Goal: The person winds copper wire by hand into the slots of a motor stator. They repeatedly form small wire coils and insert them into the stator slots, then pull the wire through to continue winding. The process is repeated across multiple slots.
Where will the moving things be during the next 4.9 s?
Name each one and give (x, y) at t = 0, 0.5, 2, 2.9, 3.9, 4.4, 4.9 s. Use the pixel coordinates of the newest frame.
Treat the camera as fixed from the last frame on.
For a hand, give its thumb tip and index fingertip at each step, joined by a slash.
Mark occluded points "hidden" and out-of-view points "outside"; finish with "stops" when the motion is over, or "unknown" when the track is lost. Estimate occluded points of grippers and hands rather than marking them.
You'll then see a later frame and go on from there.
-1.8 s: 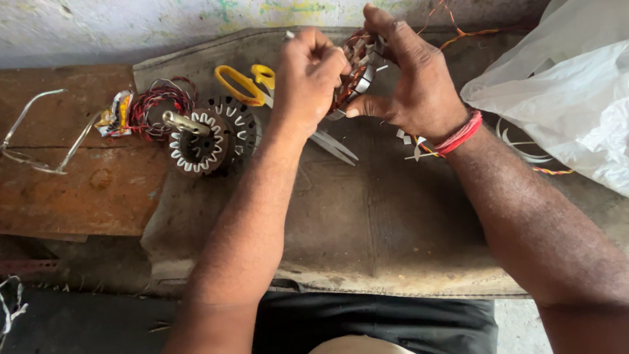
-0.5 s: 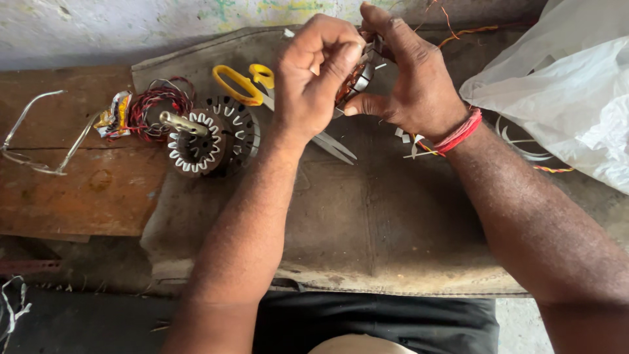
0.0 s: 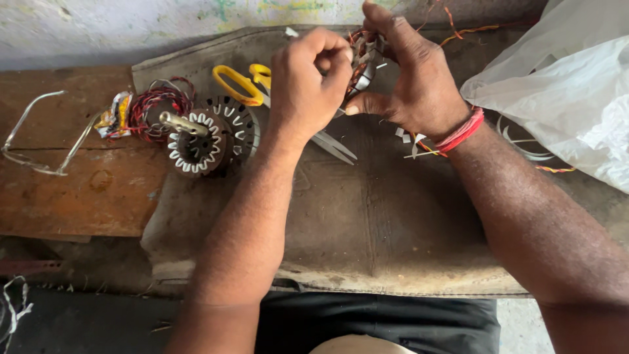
copper-wound motor stator with shaft: (360, 67) (365, 62) (348, 72) (339, 67) (320, 61) (337, 62) (351, 68)
long strand of thin copper wire: (448, 17) (446, 18) (452, 19) hidden (296, 27) hidden hidden
left hand: (345, 49)/(341, 52) (367, 49)/(347, 54) (314, 30)/(323, 43) (299, 29)/(306, 40) (293, 34)/(277, 29) (310, 35)/(285, 21) (327, 40)/(336, 19)
right hand: (345, 114)/(370, 6) (345, 113)/(371, 4) (368, 100)/(378, 13) (496, 20)/(501, 24) (485, 36)/(509, 23) (351, 109)/(385, 12) (352, 113)/(364, 12)

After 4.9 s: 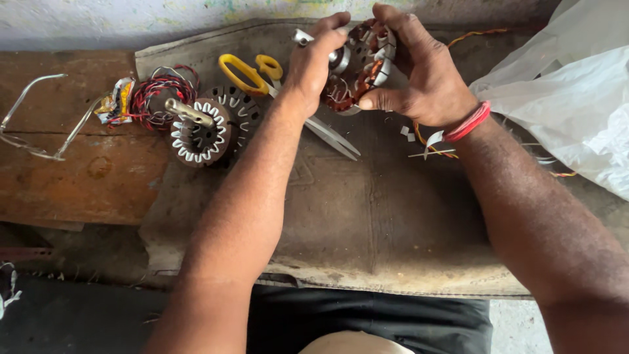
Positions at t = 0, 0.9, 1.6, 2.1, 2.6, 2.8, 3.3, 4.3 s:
copper-wound motor stator with shaft: (360, 65) (350, 62) (352, 63) (357, 64) (354, 62) (357, 65) (353, 64) (347, 58)
long strand of thin copper wire: hidden (402, 33) (391, 43) (382, 49) (397, 31) (452, 39) (401, 38) (394, 58)
left hand: (336, 36)/(345, 17) (316, 30)/(331, 17) (307, 21)/(331, 23) (314, 20)/(339, 21) (308, 21)/(335, 24) (311, 22)/(332, 24) (305, 22)/(334, 25) (293, 17)/(327, 23)
right hand: (360, 108)/(377, 10) (396, 71)/(400, 76) outside (392, 57)/(388, 44) (411, 70)/(407, 78) (475, 15)/(475, 19) (428, 63)/(424, 40) (445, 53)/(458, 44)

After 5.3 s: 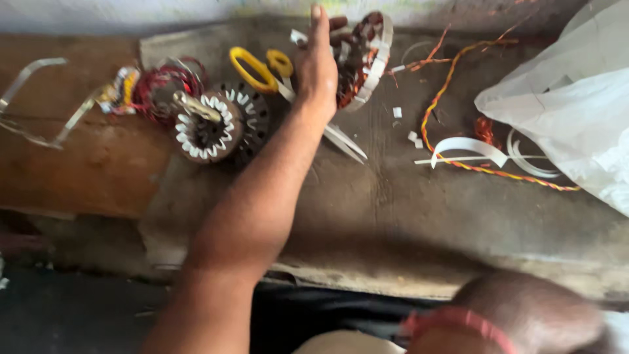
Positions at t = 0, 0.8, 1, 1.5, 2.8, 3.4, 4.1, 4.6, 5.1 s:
long strand of thin copper wire: (430, 57) (414, 50) (421, 25) (413, 52) (446, 28) (461, 26) (470, 15) (445, 34) (419, 41)
left hand: (313, 19)/(345, 27) (307, 16)/(343, 20) (320, 17)/(354, 15) (342, 29)/(351, 15) (328, 34)/(333, 15) (332, 36)/(339, 16) (328, 31)/(335, 12) stops
right hand: (374, 204)/(387, 167) (363, 106)/(375, 77) (371, 102)/(385, 82) (385, 96)/(395, 90) (463, 58)/(460, 20) (422, 61)/(429, 58) (387, 90)/(388, 50) (448, 45)/(452, 45) (418, 67)/(416, 32)

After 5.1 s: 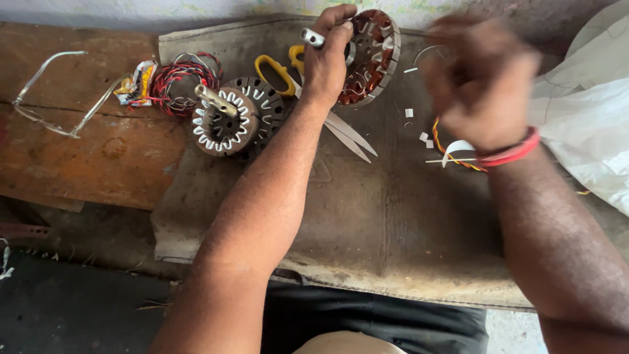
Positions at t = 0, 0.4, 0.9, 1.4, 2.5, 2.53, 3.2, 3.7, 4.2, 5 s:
long strand of thin copper wire: (442, 39) (398, 85) (462, 42) (394, 85) (436, 50) (434, 47) (480, 31) (516, 14) (539, 19) (473, 29)
right hand: (437, 65)/(437, 31) (404, 85)/(410, 81) (475, 42)/(482, 30) (397, 95)/(398, 79) (534, 31)/(531, 30) (539, 31)/(539, 30) (539, 54)/(545, 50) (574, 35)/(601, 31) (388, 98)/(400, 64) (475, 35)/(471, 47)

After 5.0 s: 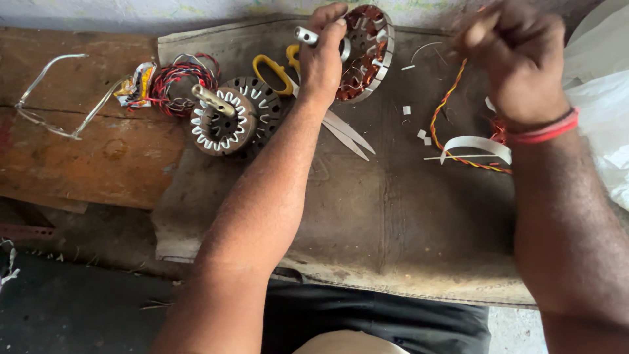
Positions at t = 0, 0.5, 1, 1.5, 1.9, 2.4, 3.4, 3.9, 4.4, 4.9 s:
copper-wound motor stator with shaft: (363, 54) (372, 58) (362, 55) (371, 60) (372, 60) (367, 57) (352, 61) stops
long strand of thin copper wire: (470, 25) (475, 98) (465, 35) (446, 18) (438, 20) (471, 24) (464, 68) (447, 37) (462, 43) (455, 21)
left hand: (339, 26)/(343, 9) (352, 30)/(354, 11) (338, 26)/(342, 7) (353, 30)/(356, 9) (354, 32)/(357, 10) (352, 30)/(346, 8) (439, 81)/(439, 98) (443, 126)/(422, 126) (448, 115)/(470, 82) (448, 98)/(453, 90)
right hand: (472, 31)/(468, 43) (499, 19)/(479, 46) (413, 82)/(433, 59) (412, 67)/(418, 73) (440, 46)/(443, 49) (469, 38)/(470, 58) (504, 25)/(500, 36) (553, 15)/(511, 60) (569, 43)/(503, 82) (456, 112)/(414, 40)

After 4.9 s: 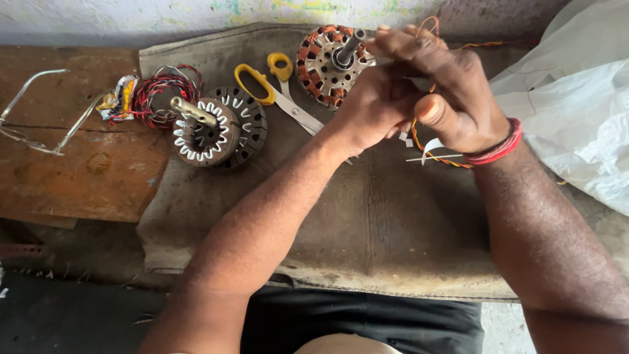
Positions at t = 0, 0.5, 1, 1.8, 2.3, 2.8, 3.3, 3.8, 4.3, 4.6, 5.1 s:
long strand of thin copper wire: (429, 24) (407, 54) (430, 32) (419, 43) (416, 39) (437, 41) (441, 95) (384, 112) (400, 166) (343, 162) (339, 171)
left hand: (428, 99)/(433, 90) (319, 32)/(329, 25) (379, 56)/(382, 55) (390, 58)/(395, 52) (387, 62)/(398, 35) (400, 82)/(412, 57) (422, 150)/(411, 156) (368, 77)/(386, 16) (405, 105)/(438, 74) (413, 90)/(408, 58) (390, 73)/(390, 12)
right hand: (431, 115)/(390, 44) outside/(556, 3) (536, 21)/outside (405, 80)/(402, 73) (409, 80)/(412, 87) (410, 87)/(412, 88) (492, 14)/(494, 3) (427, 91)/(422, 86) (439, 40)/(434, 36) (433, 88)/(423, 83) (416, 86)/(408, 78)

